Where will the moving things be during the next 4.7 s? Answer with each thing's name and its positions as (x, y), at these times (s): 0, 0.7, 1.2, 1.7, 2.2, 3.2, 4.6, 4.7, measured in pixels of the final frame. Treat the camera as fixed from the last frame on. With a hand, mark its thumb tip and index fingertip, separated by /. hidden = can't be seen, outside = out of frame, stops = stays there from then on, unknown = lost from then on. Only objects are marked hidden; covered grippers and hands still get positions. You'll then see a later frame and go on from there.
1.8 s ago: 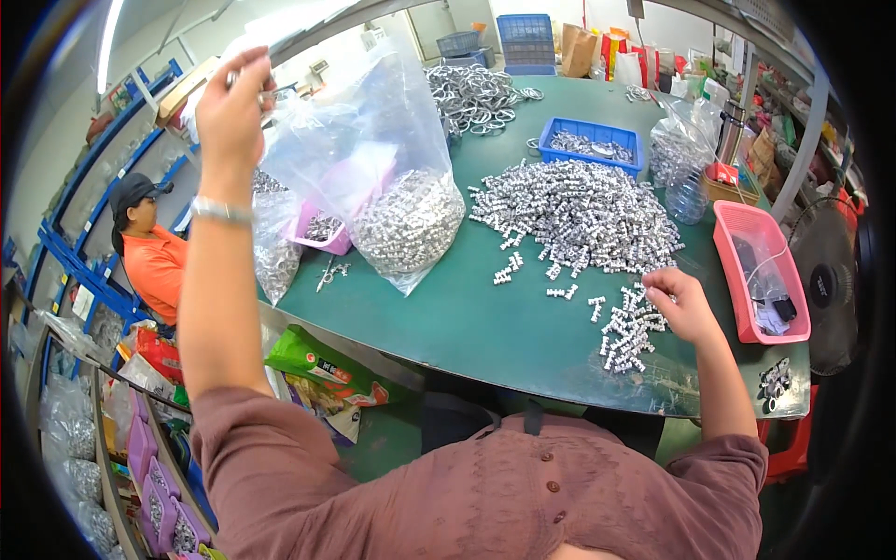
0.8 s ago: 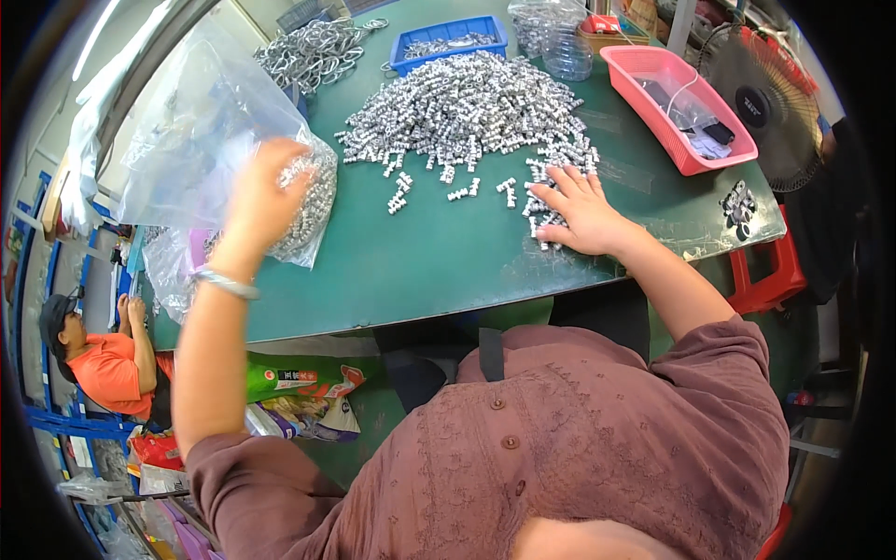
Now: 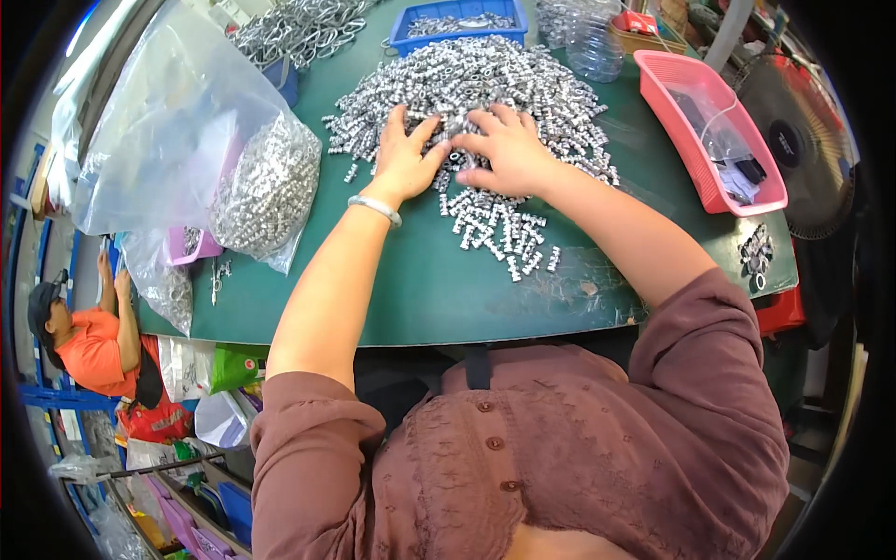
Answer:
small silver metal fitting: hidden hidden hidden (431, 249) (464, 244) (464, 237) hidden hidden
left hand: (447, 144)/(435, 114) (453, 244)/(462, 210) (407, 222)/(406, 199) (423, 260)/(421, 245) (455, 255)/(457, 237) (444, 237)/(452, 229) (457, 255)/(454, 239) (460, 252)/(454, 236)
right hand: (467, 172)/(459, 135) (536, 202)/(522, 183) (490, 215)/(478, 204) (455, 250)/(441, 238) (474, 245)/(461, 232) (483, 236)/(470, 234) (483, 225)/(486, 222) (483, 225)/(486, 219)

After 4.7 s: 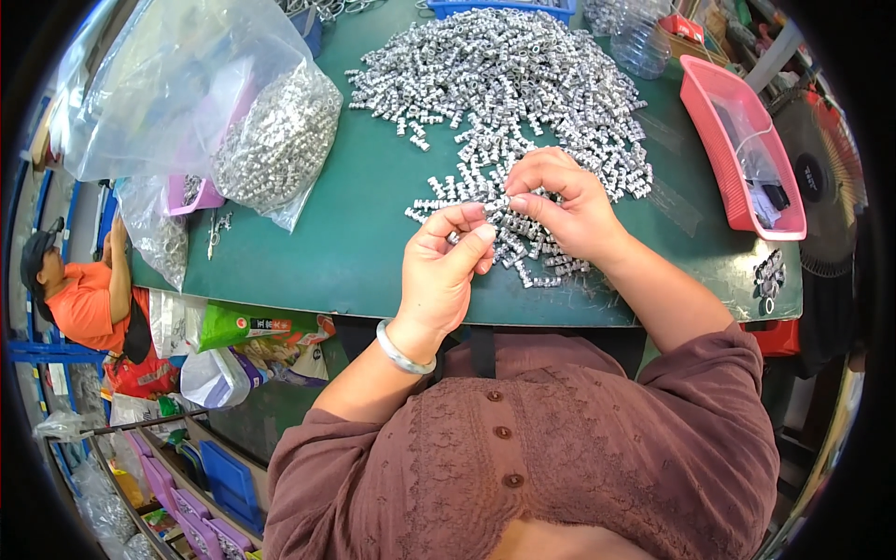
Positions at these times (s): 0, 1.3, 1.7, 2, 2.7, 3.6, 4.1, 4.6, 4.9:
small silver metal fitting: hidden hidden (503, 239) (492, 231) (469, 223) hidden hidden hidden hidden
small silver metal fitting: hidden hidden hidden hidden hidden (487, 222) (464, 222) hidden hidden
left hand: (486, 228)/(481, 209) (480, 236)/(478, 230) (511, 242)/(501, 238) (475, 220)/(491, 234) (451, 220)/(474, 223) (471, 219)/(477, 216) (450, 215)/(460, 220) (478, 221)/(490, 229) (478, 221)/(494, 233)
right hand: (514, 202)/(517, 197) (520, 249)/(501, 229) (515, 242)/(486, 197) (512, 247)/(488, 191) (521, 229)/(519, 213) (509, 238)/(502, 208) (525, 216)/(521, 206) (518, 208)/(503, 200) (517, 204)/(502, 200)

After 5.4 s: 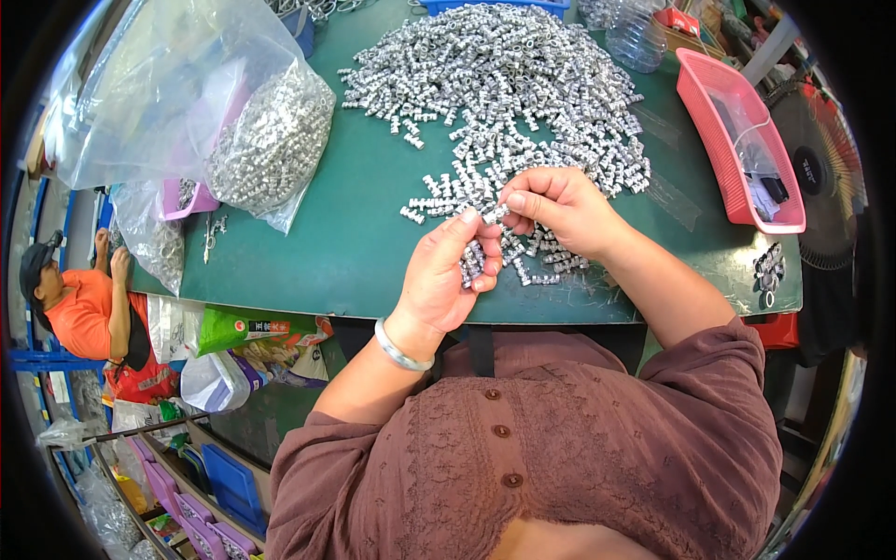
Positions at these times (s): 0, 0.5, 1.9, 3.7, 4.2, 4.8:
small silver metal fitting: hidden hidden hidden hidden (494, 219) (456, 213)
handful of silver metal fittings: (472, 262) (469, 263) (465, 261) hidden (459, 242) (454, 251)
left hand: (467, 214)/(487, 230) (469, 221)/(483, 221) (465, 218)/(476, 210) unknown
right hand: (510, 195)/(501, 206) (518, 182)/(508, 184) (525, 185)/(516, 178) (524, 188)/(520, 189) (509, 206)/(506, 201) (517, 224)/(518, 207)

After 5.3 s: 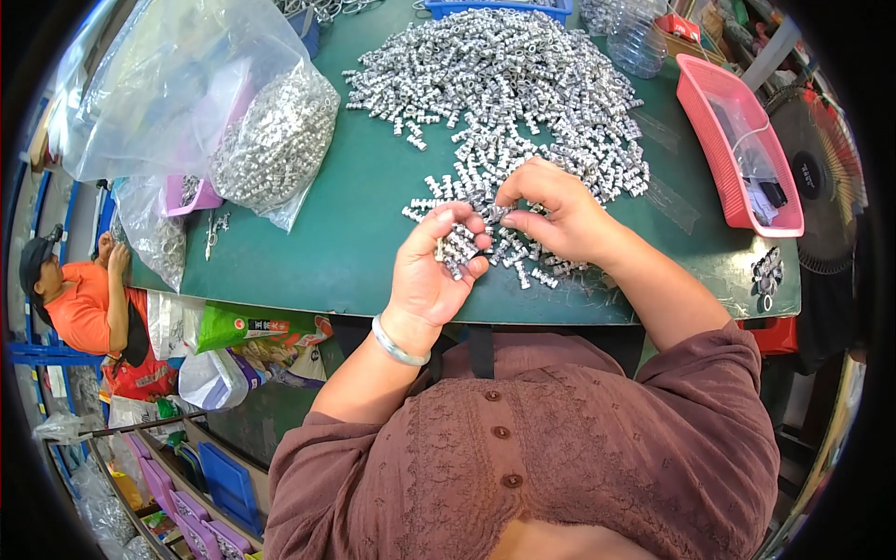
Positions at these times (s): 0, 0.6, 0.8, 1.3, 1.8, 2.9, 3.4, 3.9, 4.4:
small silver metal fitting: (496, 214) (492, 224) (471, 219) (461, 217) hidden hidden hidden hidden hidden
small silver metal fitting: hidden hidden hidden hidden (471, 224) (487, 228) (483, 224) (489, 217) (494, 215)
handful of silver metal fittings: (456, 249) (448, 238) (460, 255) (456, 252) (461, 258) (475, 262) stops
left hand: (443, 210)/(463, 207) (475, 219)/(478, 207) (451, 208)/(463, 209) (451, 209)/(460, 213) (453, 215)/(466, 213) (476, 215)/(482, 220) (477, 216)/(488, 215) (467, 210)/(473, 212) (475, 218)/(478, 209)
right hand: (512, 219)/(505, 206) (507, 225)/(496, 214) (514, 219)/(509, 205) (519, 226)/(520, 220) (509, 226)/(495, 219) (504, 234)/(499, 230) (501, 235)/(495, 229) (501, 232)/(498, 219) (507, 223)/(499, 208)

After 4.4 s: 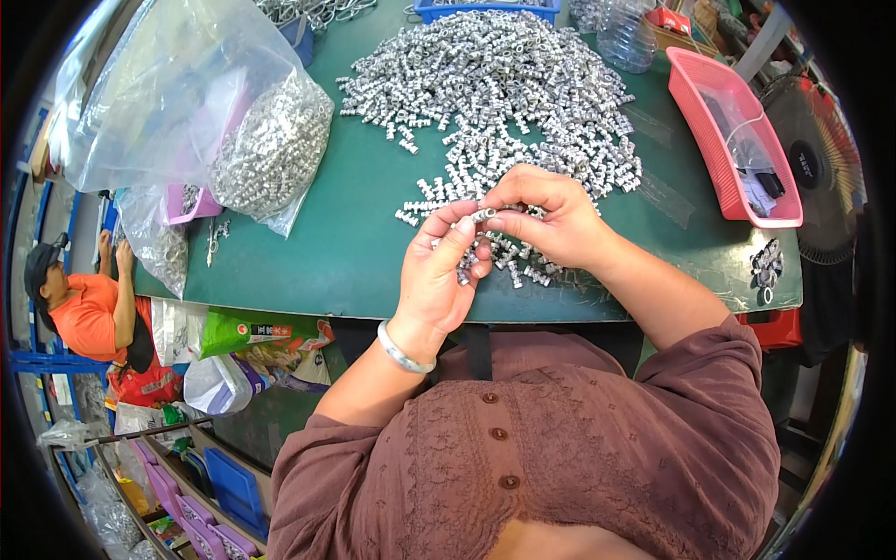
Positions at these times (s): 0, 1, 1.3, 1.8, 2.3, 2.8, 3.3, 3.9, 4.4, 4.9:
handful of silver metal fittings: (466, 260) (453, 252) (453, 250) (453, 251) (454, 252) (453, 254) (453, 258) (454, 257) (448, 252) (446, 240)
right hand: (496, 223)/(487, 209) (497, 220)/(485, 207) (498, 220)/(483, 209) (500, 219)/(484, 211) (498, 215)/(485, 212) (498, 214)/(484, 210) (496, 223)/(486, 214) (495, 214)/(483, 209) (499, 215)/(477, 181) (502, 219)/(474, 189)

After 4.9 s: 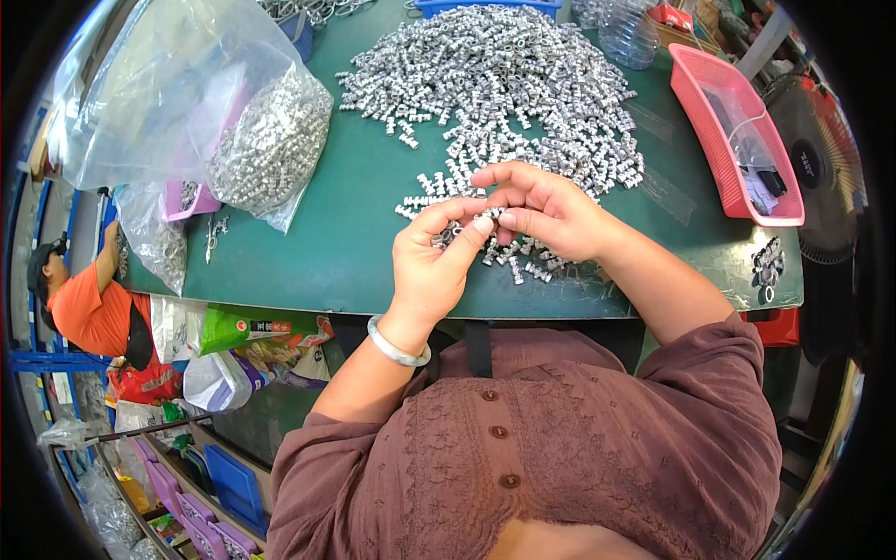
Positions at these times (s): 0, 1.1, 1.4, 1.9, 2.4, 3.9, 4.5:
small silver metal fitting: hidden hidden hidden (488, 230) (443, 228) hidden hidden
handful of silver metal fittings: (448, 235) (434, 243) (434, 250) (445, 244) (435, 257) (431, 258) (449, 269)
left hand: (487, 223)/(484, 199) (419, 213)/(431, 207) (444, 228)/(440, 214) (476, 236)/(470, 222) (426, 224)/(437, 215) (416, 227)/(432, 217) (458, 234)/(461, 222)
right hand: (504, 214)/(477, 183) (499, 250)/(504, 226) (504, 255)/(508, 231) (498, 244)/(496, 214) (504, 256)/(503, 243) (495, 234)/(497, 221) (499, 204)/(494, 196)

